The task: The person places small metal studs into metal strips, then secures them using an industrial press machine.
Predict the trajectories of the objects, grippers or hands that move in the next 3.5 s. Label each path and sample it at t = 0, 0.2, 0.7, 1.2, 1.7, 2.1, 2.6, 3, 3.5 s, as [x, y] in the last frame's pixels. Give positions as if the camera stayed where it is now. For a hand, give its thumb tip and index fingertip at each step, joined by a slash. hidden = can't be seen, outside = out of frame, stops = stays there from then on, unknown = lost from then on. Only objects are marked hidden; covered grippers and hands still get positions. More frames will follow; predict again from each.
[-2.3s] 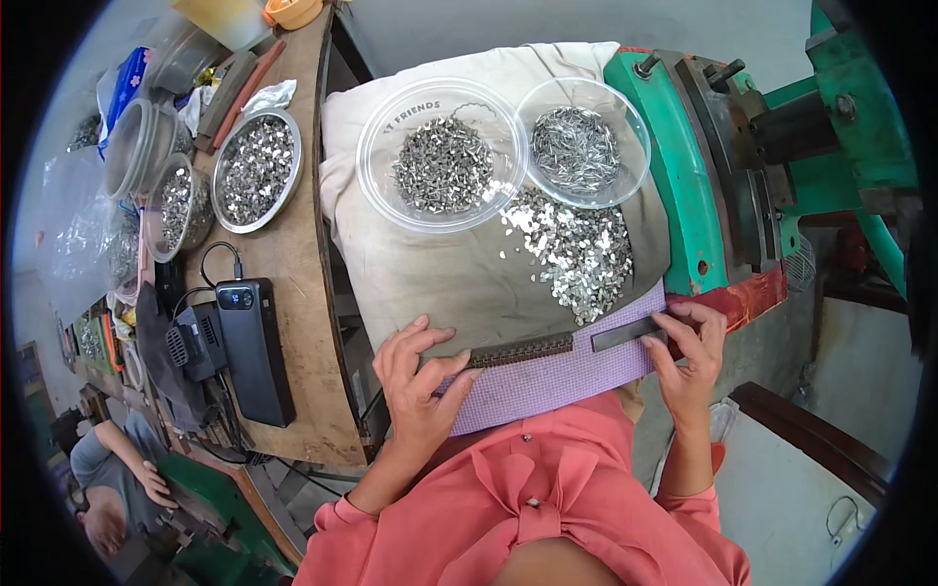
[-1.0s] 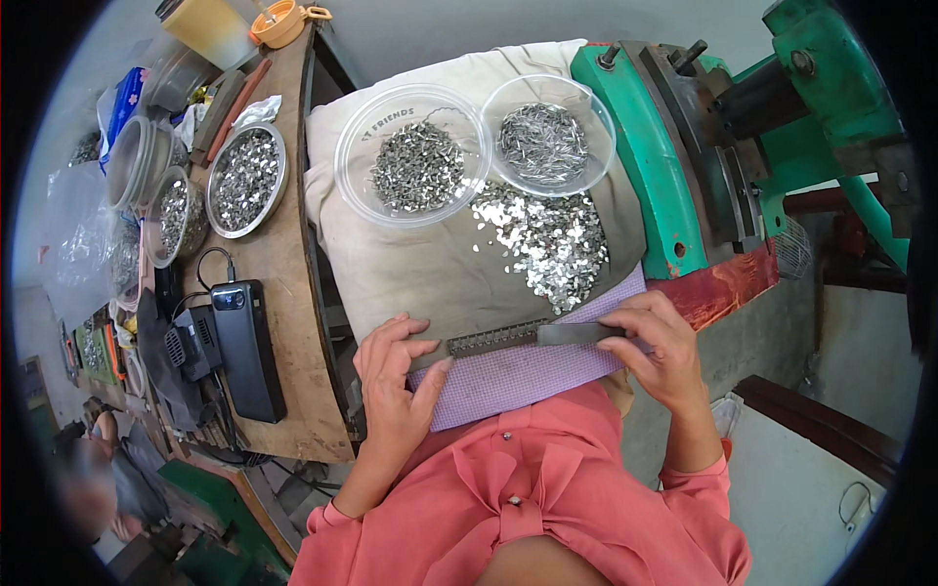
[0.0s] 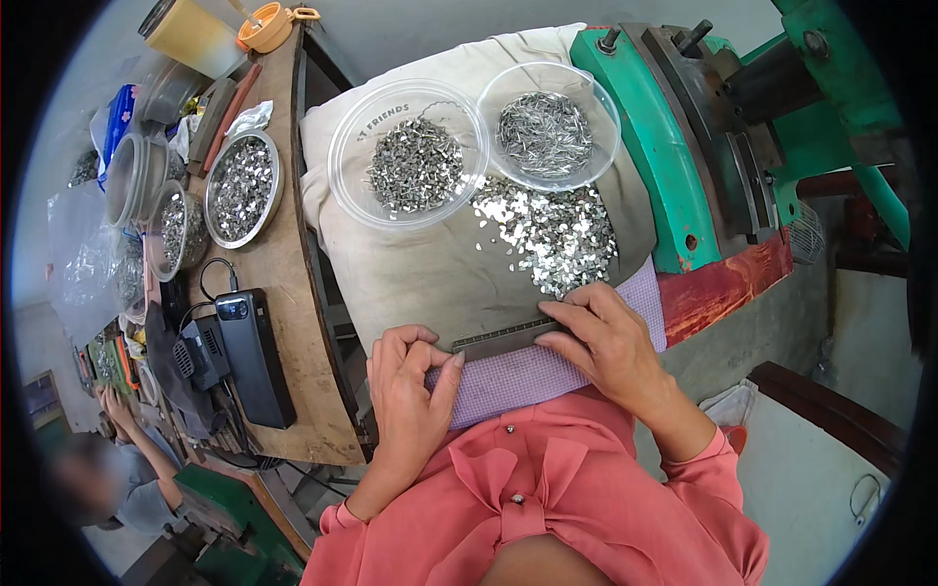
perforated metal strip: [498, 334] [497, 355] [502, 353] [744, 252] [744, 255] [737, 216] [722, 167] stops
left hand: [459, 364]/[444, 364] [457, 370]/[443, 357] [460, 371]/[460, 349] [715, 217]/[736, 202] [747, 211]/[749, 201] [728, 231]/[729, 218] [707, 237]/[737, 198] [704, 236]/[736, 199] [692, 241]/[735, 198]
right hand: [543, 351]/[547, 317] [548, 354]/[552, 321] [552, 359]/[557, 335] [739, 292]/[768, 275] [739, 288]/[763, 282] [729, 275]/[752, 264] [755, 189]/[749, 171] [752, 174]/[741, 177] [741, 177]/[734, 179]

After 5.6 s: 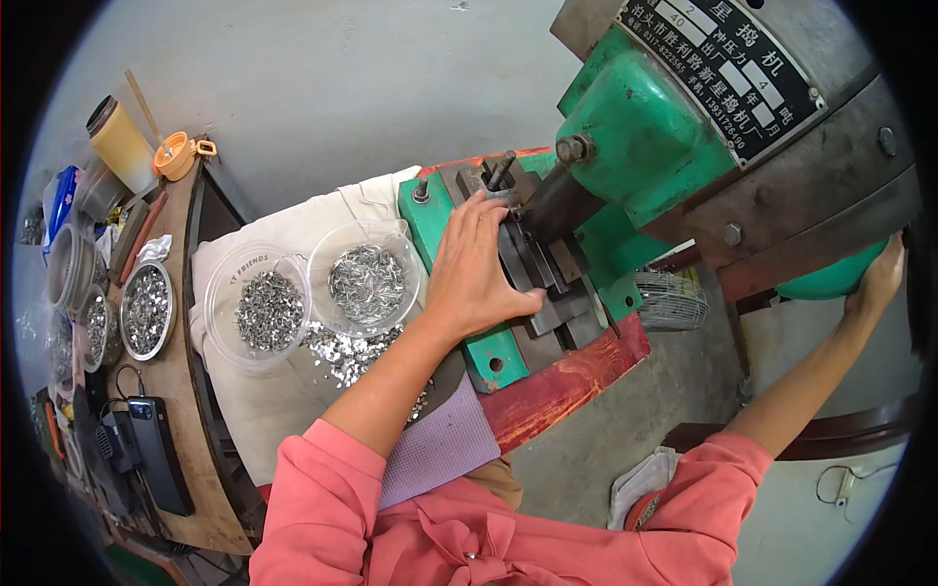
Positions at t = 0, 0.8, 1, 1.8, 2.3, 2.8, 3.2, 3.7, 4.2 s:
green press flywheel: [832, 275] [837, 276] [838, 277] [834, 283] [868, 272] [828, 271] [844, 266] [823, 278] [823, 278]
left hand: [530, 290]/[505, 210] [529, 287]/[504, 208] [524, 286]/[502, 206] [526, 291]/[500, 205] [529, 288]/[500, 205] [524, 335]/[504, 247] [517, 350]/[504, 265] [516, 350]/[496, 257] [557, 358]/[521, 253]

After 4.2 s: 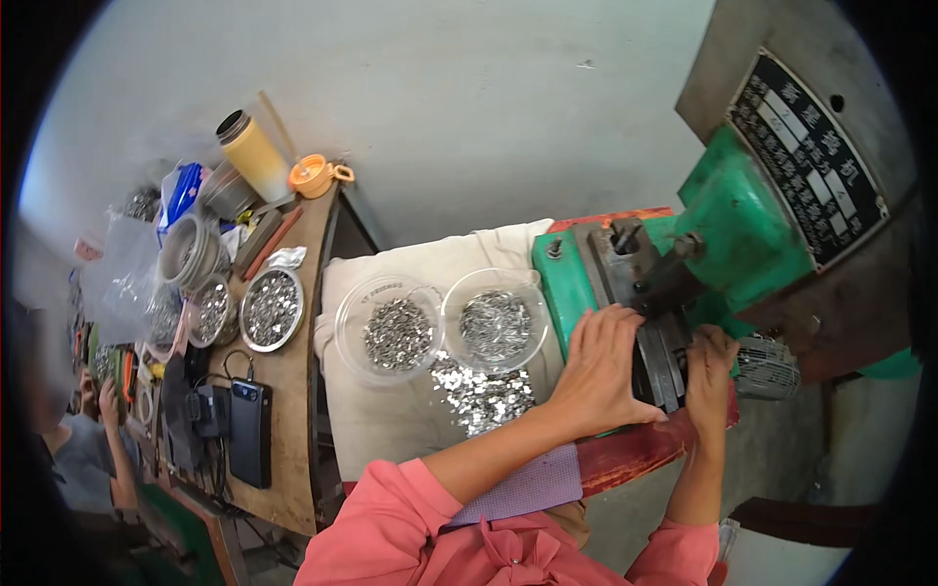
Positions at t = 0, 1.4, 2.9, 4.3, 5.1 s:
perforated metal strip: [658, 366] [629, 470] [448, 498] stops
plain flat metal strip: hidden [646, 469] [567, 466] [535, 470] [535, 470]
left hand: [653, 415]/[637, 315] [640, 431]/[637, 434] [439, 496]/[439, 496] [395, 463]/[394, 460] [454, 400]/[466, 383]
right hand: [689, 344]/[686, 347] [649, 497]/[661, 485] [597, 449]/[606, 445] [437, 473]/[439, 465] [533, 404]/[531, 392]

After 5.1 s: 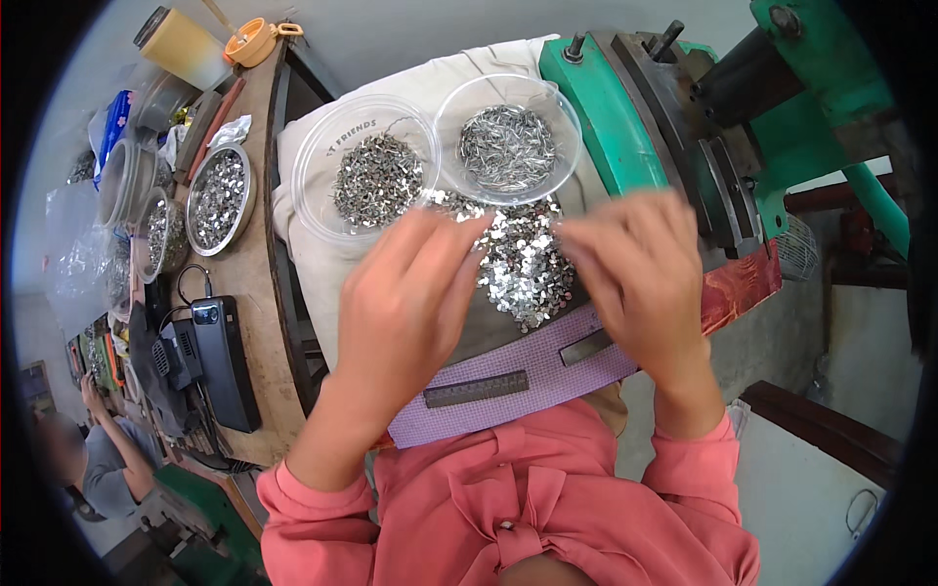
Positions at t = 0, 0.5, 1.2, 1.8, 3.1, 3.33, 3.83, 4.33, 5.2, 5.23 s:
perforated metal strip: [476, 388] [476, 388] [476, 388] [476, 388] [476, 388] [476, 388] [476, 388] [476, 388] [451, 365] [449, 365]
beige cloth: [476, 311] [435, 278] [400, 263] [386, 264] [408, 257] [441, 276] [418, 278] stops
left hand: [464, 254]/[479, 225] [482, 360]/[485, 342] [473, 316]/[469, 314] [444, 279]/[437, 277] [425, 306]/[427, 286] [428, 262]/[429, 250] [433, 259]/[426, 255] [432, 343]/[427, 333] [460, 394]/[448, 372] [460, 394]/[448, 372]
right hand: [575, 250]/[574, 230] [556, 374]/[562, 358] [594, 295]/[593, 287] [596, 247]/[596, 249] [554, 299]/[560, 291] [553, 294]/[563, 284] [540, 300]/[546, 294] [510, 323]/[498, 306] [494, 332]/[492, 321] [493, 343]/[490, 332]

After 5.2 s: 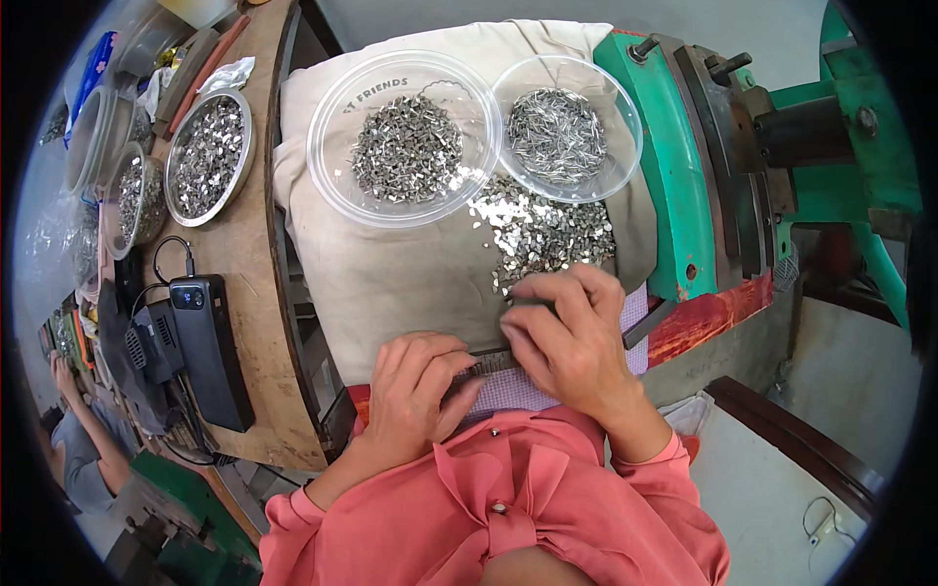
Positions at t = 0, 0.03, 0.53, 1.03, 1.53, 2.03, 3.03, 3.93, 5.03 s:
left hand: [473, 382]/[467, 361] [473, 382]/[467, 361] [466, 381]/[463, 354] [478, 375]/[476, 362] [476, 384]/[462, 355] [475, 383]/[466, 355] [494, 380]/[483, 353] [483, 371]/[485, 361] [489, 377]/[479, 353]
right hand: [517, 322]/[519, 312] [516, 333]/[517, 323] [528, 320]/[527, 306] [527, 318]/[524, 308] [512, 356]/[521, 349] [519, 312]/[520, 301] [510, 306]/[513, 298] [500, 299]/[499, 290] [509, 295]/[509, 289]

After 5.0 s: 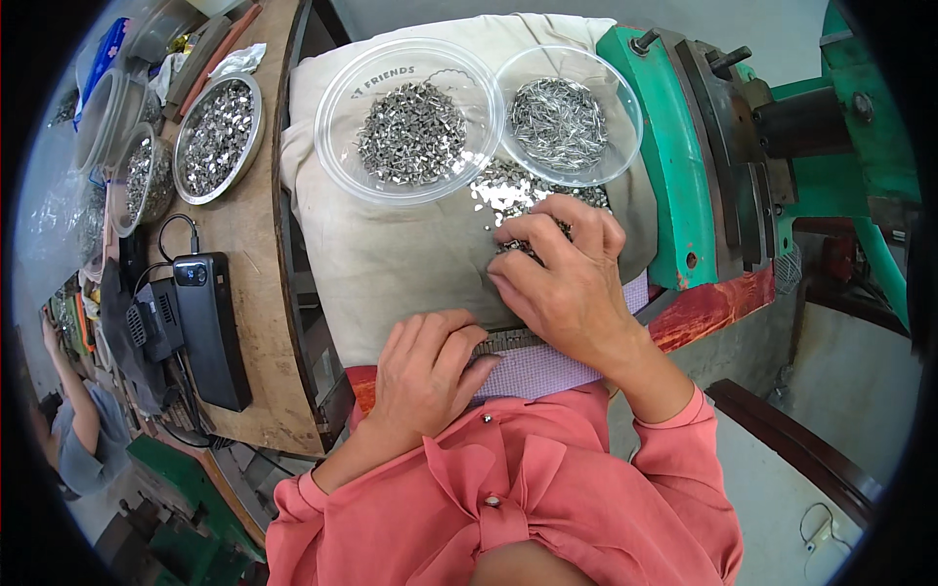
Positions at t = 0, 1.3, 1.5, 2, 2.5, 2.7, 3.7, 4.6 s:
left hand: [488, 363]/[478, 337] [490, 355]/[487, 340] [492, 359]/[488, 342] [484, 364]/[478, 339] [489, 352]/[483, 324] [473, 314]/[478, 287] [468, 286]/[470, 275] [454, 298]/[467, 282]
right hand: [509, 279]/[509, 273] [526, 345]/[531, 339] [531, 311]/[527, 297] [518, 307]/[525, 298] [533, 304]/[538, 294] [517, 301]/[528, 292] [527, 281]/[535, 273] [558, 306]/[563, 296]

